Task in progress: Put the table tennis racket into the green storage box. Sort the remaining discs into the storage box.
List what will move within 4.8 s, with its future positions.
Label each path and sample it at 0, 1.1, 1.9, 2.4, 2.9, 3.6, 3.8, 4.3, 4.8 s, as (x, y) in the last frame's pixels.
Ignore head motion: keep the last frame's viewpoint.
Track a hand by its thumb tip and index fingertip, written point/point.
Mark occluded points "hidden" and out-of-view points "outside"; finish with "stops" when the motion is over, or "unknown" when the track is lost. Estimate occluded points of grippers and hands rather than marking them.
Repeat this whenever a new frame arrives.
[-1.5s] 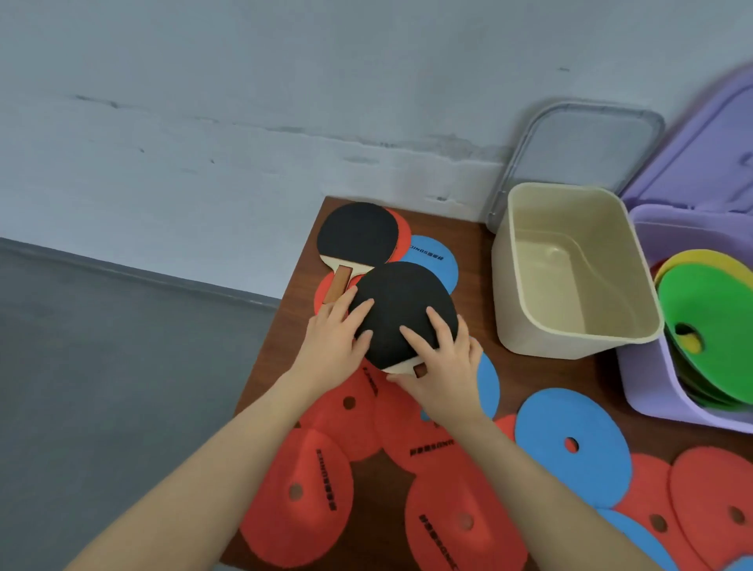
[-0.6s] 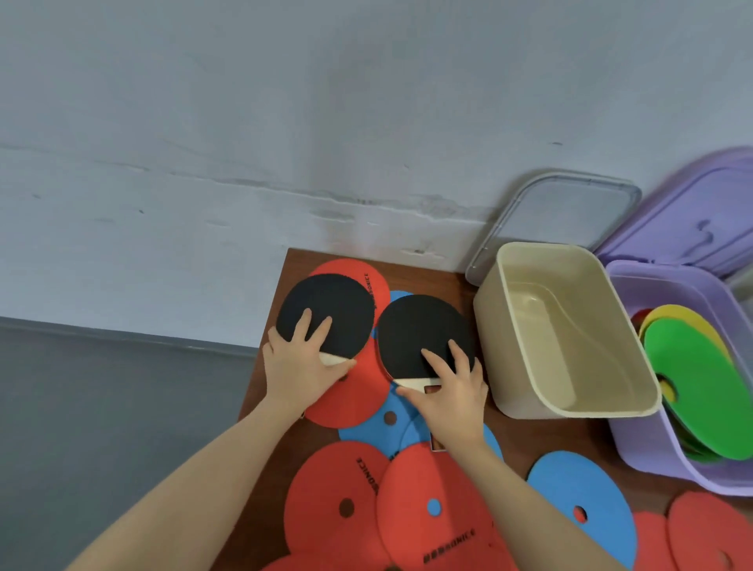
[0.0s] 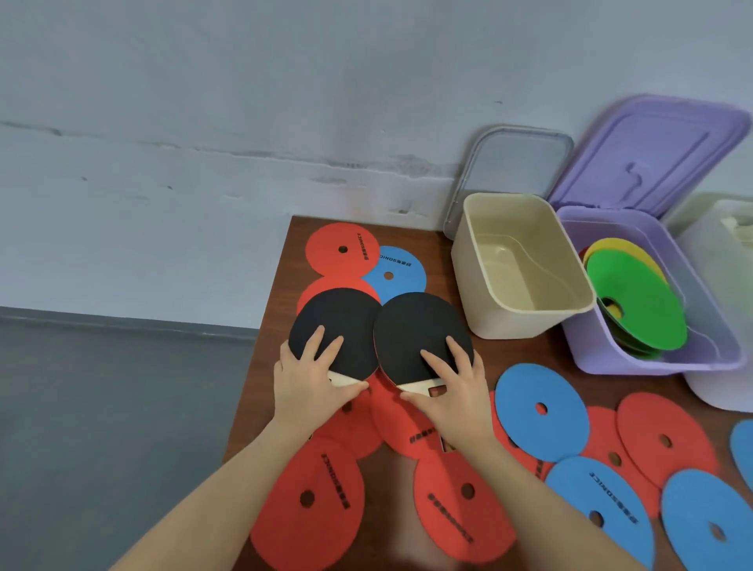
black table tennis racket: (422, 345) outside outside outside outside stops
black table tennis racket: (337, 338) (654, 282) outside outside outside outside outside stops
left hand: (368, 381)/(338, 339) (732, 367)/(682, 296) outside outside outside outside outside outside outside
right hand: (402, 393)/(422, 352) outside outside outside outside outside outside outside outside

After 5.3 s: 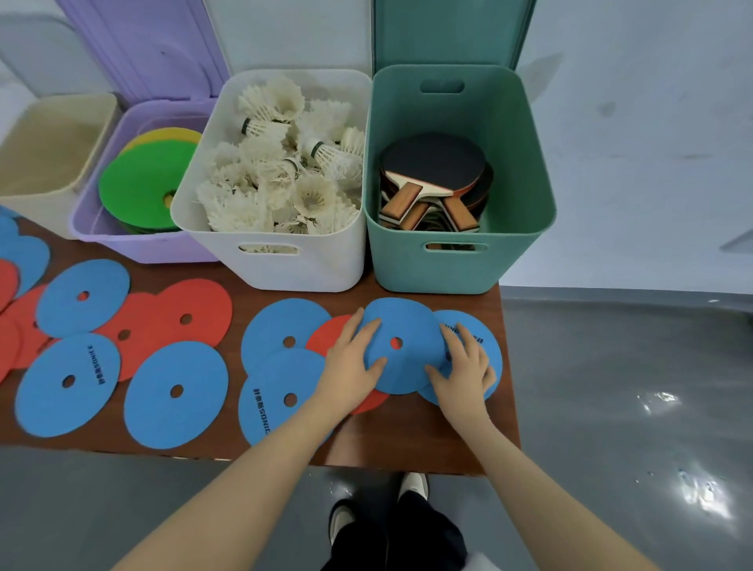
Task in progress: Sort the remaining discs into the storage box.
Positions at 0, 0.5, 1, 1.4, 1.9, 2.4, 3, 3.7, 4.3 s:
blue flat disc: (397, 344) (447, 352) (461, 364) (370, 374) (301, 393) (307, 397) (289, 397) (73, 247) (27, 124)
blue flat disc: (466, 353) (445, 404) (456, 415) (373, 430) hidden hidden hidden hidden hidden
blue flat disc: (285, 399) (285, 399) (285, 399) (285, 399) (281, 462) (282, 470) (259, 476) (41, 317) hidden
left hand: (385, 355)/(378, 314) (437, 363)/(421, 318) (441, 368)/(440, 325) (347, 385)/(333, 340) (271, 407)/(250, 367) (273, 423)/(259, 371) (256, 412)/(231, 363) (34, 259)/outside outside
right hand: (431, 366)/(442, 326) (485, 371)/(505, 342) (492, 375)/(516, 343) (406, 382)/(418, 343) (329, 403)/(350, 361) (329, 409)/(346, 373) (310, 398)/(317, 353) (83, 243)/(86, 184) (32, 110)/(33, 68)

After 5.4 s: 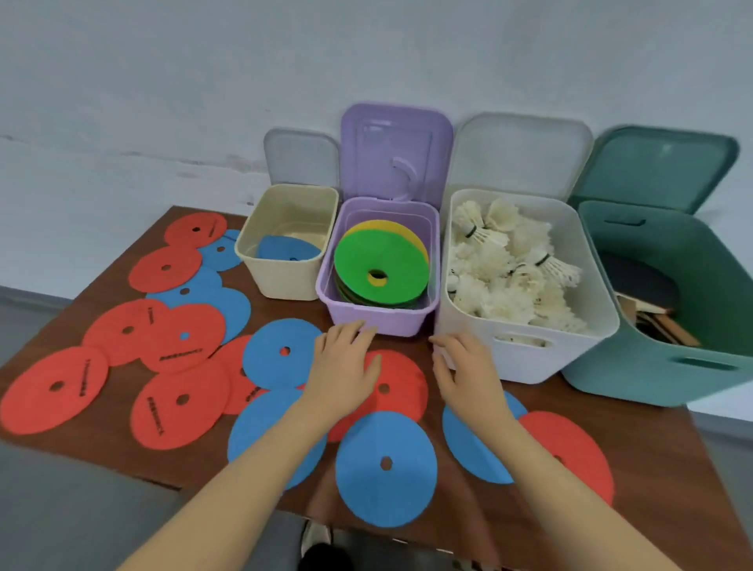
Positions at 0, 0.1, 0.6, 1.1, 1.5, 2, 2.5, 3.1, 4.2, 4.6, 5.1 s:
blue flat disc: (476, 438) (476, 438) (476, 438) (493, 392) (489, 401) (404, 402) (388, 417) (395, 427) (372, 380) (309, 223) (303, 197)
red flat disc: (567, 456) (567, 456) (559, 456) (494, 437) (494, 450) (406, 461) (390, 479) (400, 492) (375, 444) (303, 278) (295, 236)
blue flat disc: (386, 465) (386, 465) (386, 465) (386, 465) (386, 465) (386, 465) (390, 479) (400, 492) (375, 447) (299, 278) (288, 230)
left hand: (379, 356)/(373, 336) (402, 384)/(398, 357) (470, 449)/(460, 405) (464, 434)/(453, 395) (471, 448)/(468, 399) (392, 447)/(368, 400) (376, 469)/(359, 427) (388, 492)/(375, 433) (360, 441)/(346, 380) (289, 274)/(275, 222) (285, 223)/(276, 185)
right hand: (436, 353)/(430, 343) (467, 386)/(463, 373) (516, 452)/(576, 439) (493, 445)/(542, 427) (507, 455)/(532, 422) (444, 457)/(449, 428) (424, 474)/(432, 435) (415, 474)/(426, 434) (398, 417)/(397, 379) (324, 254)/(327, 219) (313, 212)/(315, 189)

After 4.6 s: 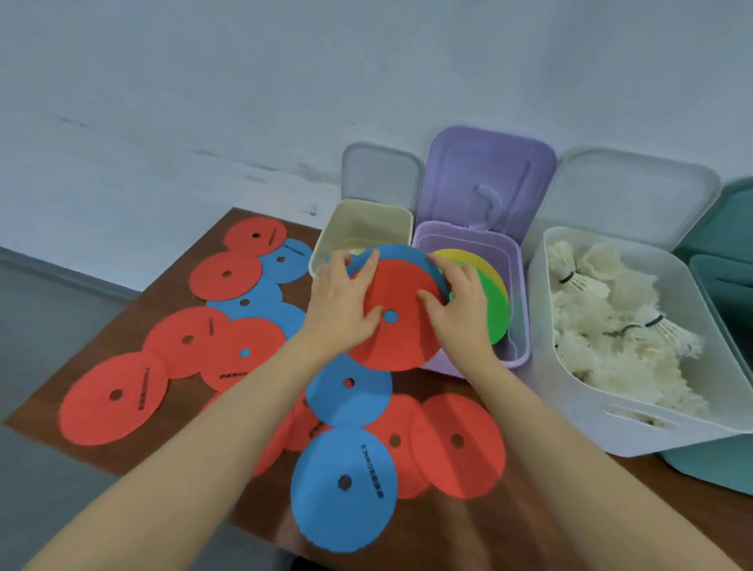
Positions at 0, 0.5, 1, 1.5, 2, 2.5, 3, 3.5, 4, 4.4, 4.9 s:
blue flat disc: (398, 253) (377, 217) (352, 257) stops
red flat disc: (391, 316) (368, 260) (358, 275) stops
blue flat disc: (391, 317) (363, 252) hidden hidden hidden hidden hidden hidden hidden hidden hidden
blue flat disc: (345, 484) (345, 484) (345, 484) (345, 484) (345, 482) (347, 394) (348, 390) (377, 397) (454, 446) (449, 451) (392, 448)
blue flat disc: (349, 386) (349, 386) (349, 386) (349, 386) (349, 386) (345, 349) (352, 394) (381, 400) hidden hidden hidden
red flat disc: (456, 443) (456, 443) (456, 443) (456, 443) (456, 443) (456, 443) (456, 443) (456, 443) (465, 400) (455, 400) (401, 396)
left hand: (379, 311)/(369, 252) (362, 246)/(355, 204) (342, 269)/(344, 239) (328, 422)/(328, 383) (324, 492)/(335, 434) (316, 389)/(335, 350) (326, 391)/(331, 348) (353, 399)/(361, 357) (429, 445)/(424, 397) (427, 453)/(427, 411) (381, 445)/(365, 398)
right hand: (421, 293)/(428, 257) (393, 237)/(397, 213) (384, 280)/(381, 265) (372, 428)/(385, 404) (365, 486)/(383, 443) (377, 394)/(387, 366) (362, 406)/(389, 378) (405, 403)/(418, 383) (478, 457)/(505, 441) (476, 459)/(496, 439) (427, 450)/(445, 427)

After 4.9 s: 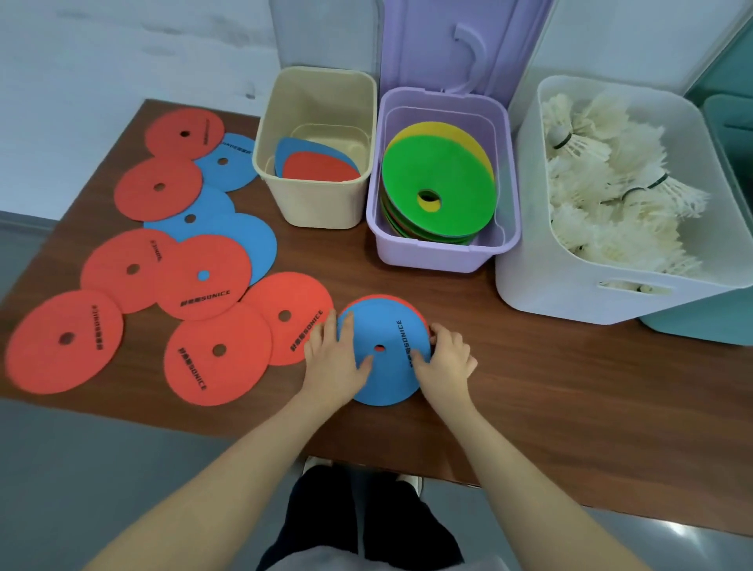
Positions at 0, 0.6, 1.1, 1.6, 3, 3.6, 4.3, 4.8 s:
blue flat disc: (380, 350) (402, 361) (401, 366) (401, 369) (316, 167) stops
red flat disc: (384, 299) (398, 310) (394, 318) (397, 318) hidden hidden hidden hidden
red flat disc: (380, 350) (403, 363) (409, 373) (414, 384) hidden hidden hidden hidden
red flat disc: (219, 351) (219, 351) (219, 351) (219, 351) (219, 351) (219, 351) (227, 353) (287, 317)
red flat disc: (286, 316) (286, 316) (286, 316) (286, 316) (286, 316) (286, 316) (286, 316) (285, 273)
left hand: (369, 349)/(346, 306) (376, 372)/(370, 326) (379, 373)/(372, 328) (381, 371)/(363, 321) (276, 132)/(277, 97) (199, 261)/(203, 237) (198, 361)/(192, 317) (244, 316)/(250, 273)
right hand: (415, 347)/(433, 322) (421, 360)/(445, 323) (419, 364)/(432, 323) (426, 363)/(432, 321) (333, 149)/(345, 124) (267, 266)/(268, 252) (251, 348)/(256, 309) (312, 321)/(335, 294)

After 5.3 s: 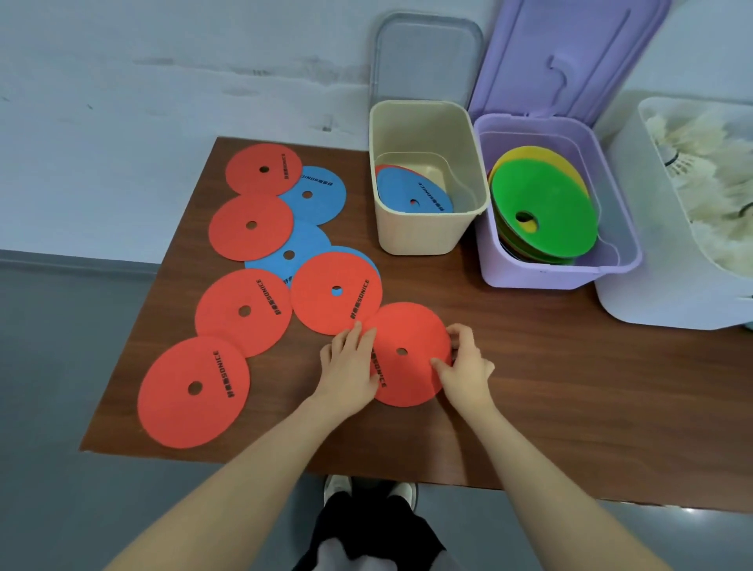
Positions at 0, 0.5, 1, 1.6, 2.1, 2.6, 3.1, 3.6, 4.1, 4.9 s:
red flat disc: (402, 352) (422, 352) (410, 329) (347, 304) (364, 327) (362, 338) (362, 349) (369, 350) (393, 185) (424, 197)
red flat disc: (406, 307) (427, 303) (416, 276) hidden hidden hidden hidden hidden hidden hidden
red flat disc: (337, 291) (337, 291) (337, 291) (343, 300) (359, 323) (357, 335) (355, 349) (360, 351) (386, 178) hidden
blue flat disc: (358, 254) (358, 254) (358, 254) (358, 254) (348, 270) (355, 281) (352, 290) (356, 290) (368, 107) (406, 160)
left hand: (375, 367)/(371, 320) (408, 359)/(402, 291) (389, 317)/(383, 261) (325, 308)/(310, 263) (337, 319)/(314, 275) (340, 331)/(325, 289) (346, 344)/(321, 284) (347, 335)/(335, 277) (362, 178)/(336, 108) (388, 164)/(386, 130)
right hand: (432, 363)/(443, 333) (458, 355)/(452, 324) (450, 323)/(447, 292) (366, 313)/(385, 281) (384, 328)/(393, 293) (368, 329)/(396, 298) (379, 343)/(381, 311) (390, 343)/(396, 304) (418, 169)/(425, 115) (441, 169)/(444, 147)

